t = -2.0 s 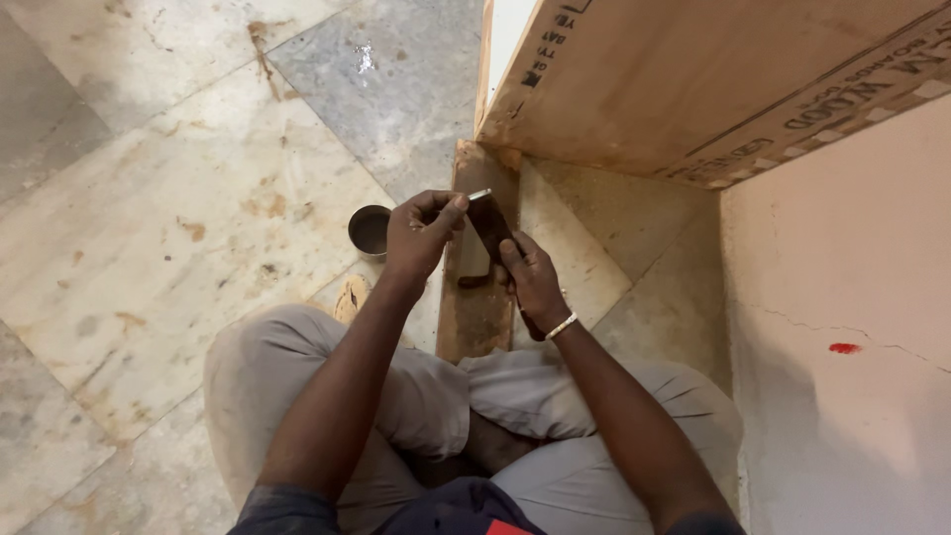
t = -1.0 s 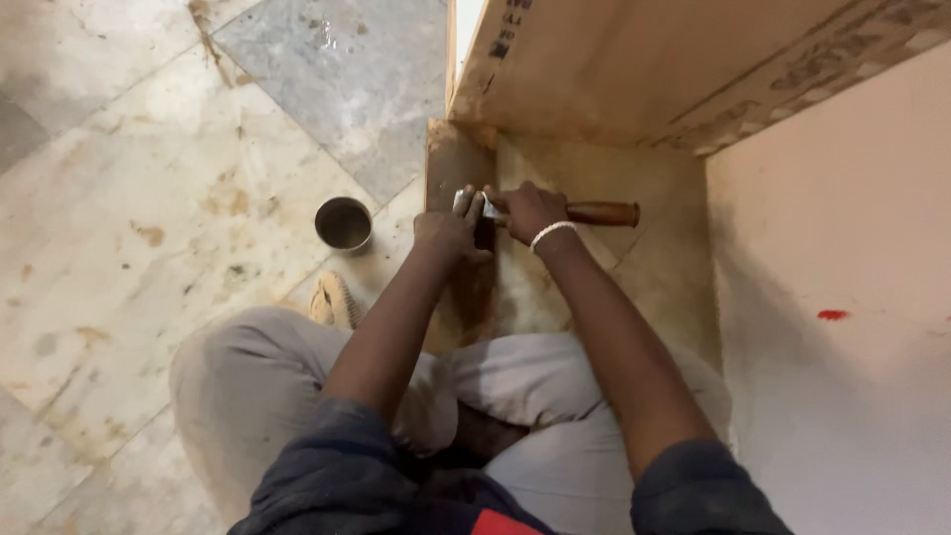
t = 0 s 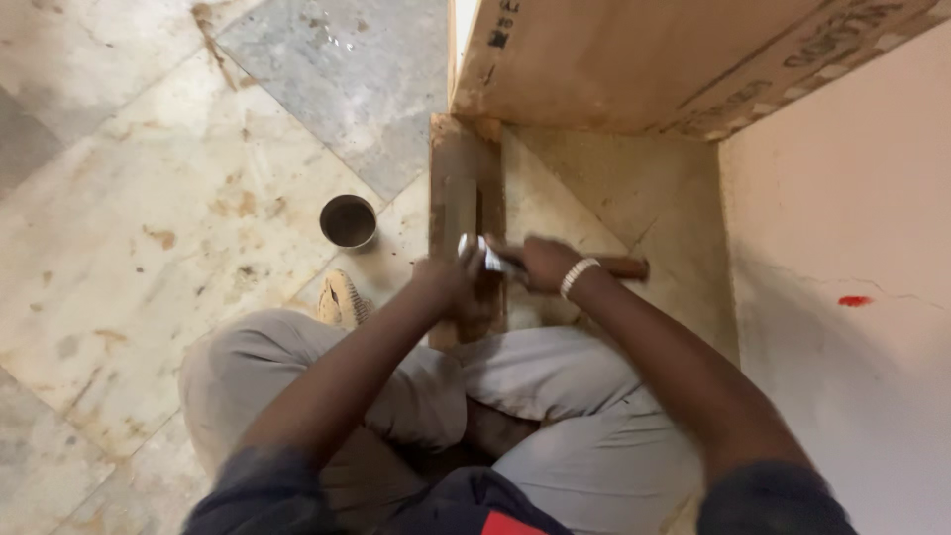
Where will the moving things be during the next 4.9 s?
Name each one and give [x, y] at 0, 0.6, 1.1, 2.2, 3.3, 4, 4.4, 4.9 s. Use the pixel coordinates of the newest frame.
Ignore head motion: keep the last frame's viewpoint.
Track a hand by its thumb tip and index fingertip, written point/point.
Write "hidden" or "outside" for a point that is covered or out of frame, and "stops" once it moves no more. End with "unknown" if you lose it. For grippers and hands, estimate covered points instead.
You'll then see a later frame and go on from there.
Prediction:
chisel with wooden handle: [556, 260] [519, 245] [402, 189] [538, 257] [544, 260] [545, 259] [536, 247] [534, 258]
left hand: [489, 320]/[480, 243] [429, 237]/[412, 175] [316, 164]/[293, 123] [402, 218]/[400, 194] [463, 304]/[469, 244] [483, 327]/[467, 257] [474, 323]/[456, 244] [475, 335]/[456, 246]
right hand: [511, 274]/[487, 244] [486, 244]/[469, 216] [346, 215]/[359, 218] [500, 244]/[491, 228] [500, 274]/[476, 243] [495, 274]/[468, 251] [486, 270]/[463, 246] [486, 274]/[458, 254]

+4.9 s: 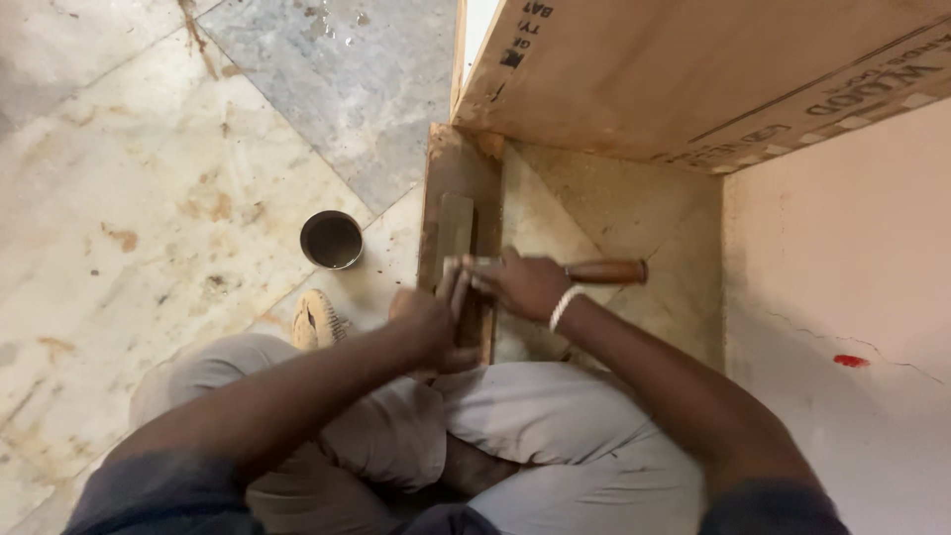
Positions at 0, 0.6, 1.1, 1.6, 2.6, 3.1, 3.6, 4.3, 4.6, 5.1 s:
chisel with wooden handle: [547, 270] [560, 265] [563, 269] [566, 264] [535, 268] [526, 276] [523, 224] [537, 231] [537, 265] [540, 247]
left hand: [482, 349]/[465, 253] [485, 353]/[474, 265] [490, 346]/[478, 257] [480, 340]/[477, 252] [459, 334]/[455, 258] [460, 354]/[449, 270] [466, 293]/[452, 210] [470, 289]/[463, 209] [476, 341]/[464, 258] [492, 300]/[469, 221]
right hand: [493, 284]/[465, 260] [500, 285]/[483, 263] [498, 291]/[486, 269] [503, 281]/[485, 260] [505, 272]/[473, 253] [479, 274]/[482, 266] [480, 220]/[471, 206] [511, 226]/[480, 210] [512, 272]/[478, 256] [516, 241]/[485, 222]

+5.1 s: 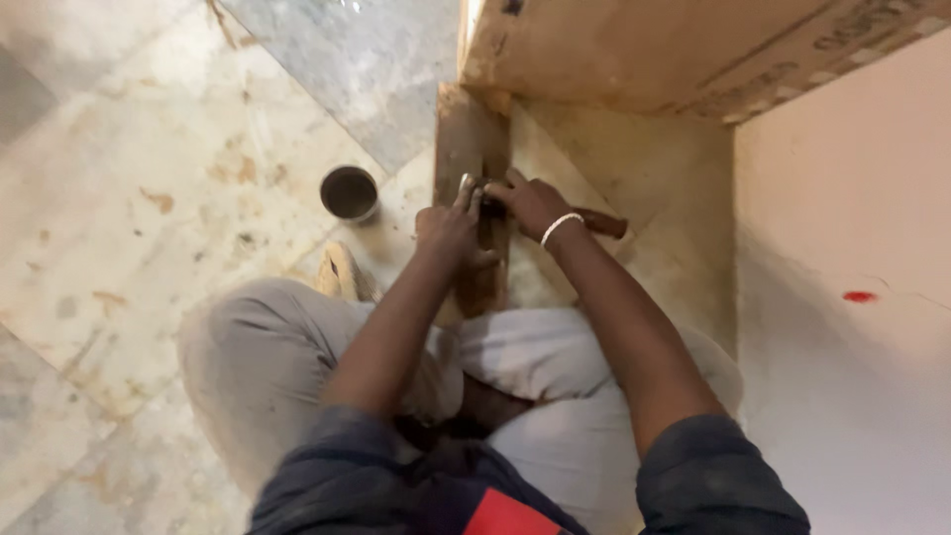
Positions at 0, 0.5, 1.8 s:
chisel with wooden handle: [545, 207] [536, 194] [546, 255]
left hand: [497, 258]/[474, 180] [481, 252]/[467, 176] [477, 303]/[467, 227]
right hand: [522, 202]/[491, 183] [504, 191]/[484, 176] [503, 240]/[493, 222]

